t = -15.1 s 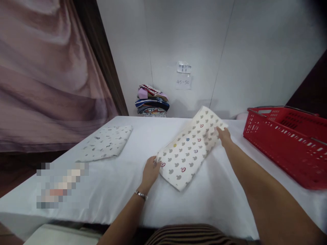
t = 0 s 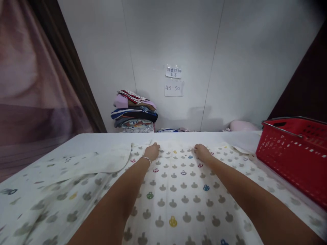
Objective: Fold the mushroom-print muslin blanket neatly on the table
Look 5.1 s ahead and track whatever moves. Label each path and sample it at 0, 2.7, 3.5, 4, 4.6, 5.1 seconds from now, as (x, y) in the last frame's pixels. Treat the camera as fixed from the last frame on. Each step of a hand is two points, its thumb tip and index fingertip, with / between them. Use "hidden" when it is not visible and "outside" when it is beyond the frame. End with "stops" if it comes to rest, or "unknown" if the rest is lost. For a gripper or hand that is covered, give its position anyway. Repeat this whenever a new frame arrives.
white mushroom-print muslin blanket: (171, 191) (147, 236) (144, 203) (142, 197) (149, 214) (152, 234)
right hand: (197, 150)/(195, 150) outside (150, 177)/(153, 167) (178, 168)/(176, 168) (208, 207)/(204, 209) (212, 230)/(207, 219)

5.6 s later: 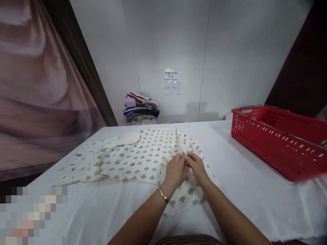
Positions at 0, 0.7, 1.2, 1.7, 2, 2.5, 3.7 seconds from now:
white mushroom-print muslin blanket: (156, 160) (157, 160) (167, 165) (170, 165) (169, 166) (181, 152) (171, 176)
left hand: (184, 164)/(187, 160) (188, 163)/(190, 167) (168, 152)/(172, 145) (172, 150)/(174, 149) (171, 145)/(172, 146) (150, 113)/(150, 115) (146, 158)/(142, 163)
right hand: (185, 156)/(184, 156) (197, 151)/(195, 149) (253, 156)/(246, 149) (259, 159)/(255, 152) (258, 157)/(255, 154) (272, 105)/(265, 102) (252, 149)/(253, 152)

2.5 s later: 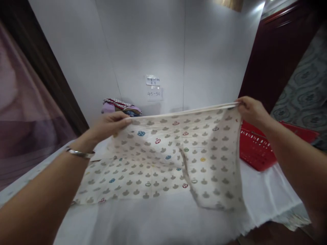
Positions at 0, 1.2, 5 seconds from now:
white mushroom-print muslin blanket: (166, 160) (157, 187) (157, 171)
left hand: (131, 122)/(131, 123) (128, 172)/(123, 178) unknown
right hand: (238, 110)/(233, 107) (227, 149)/(229, 151) (243, 165)/(239, 163)

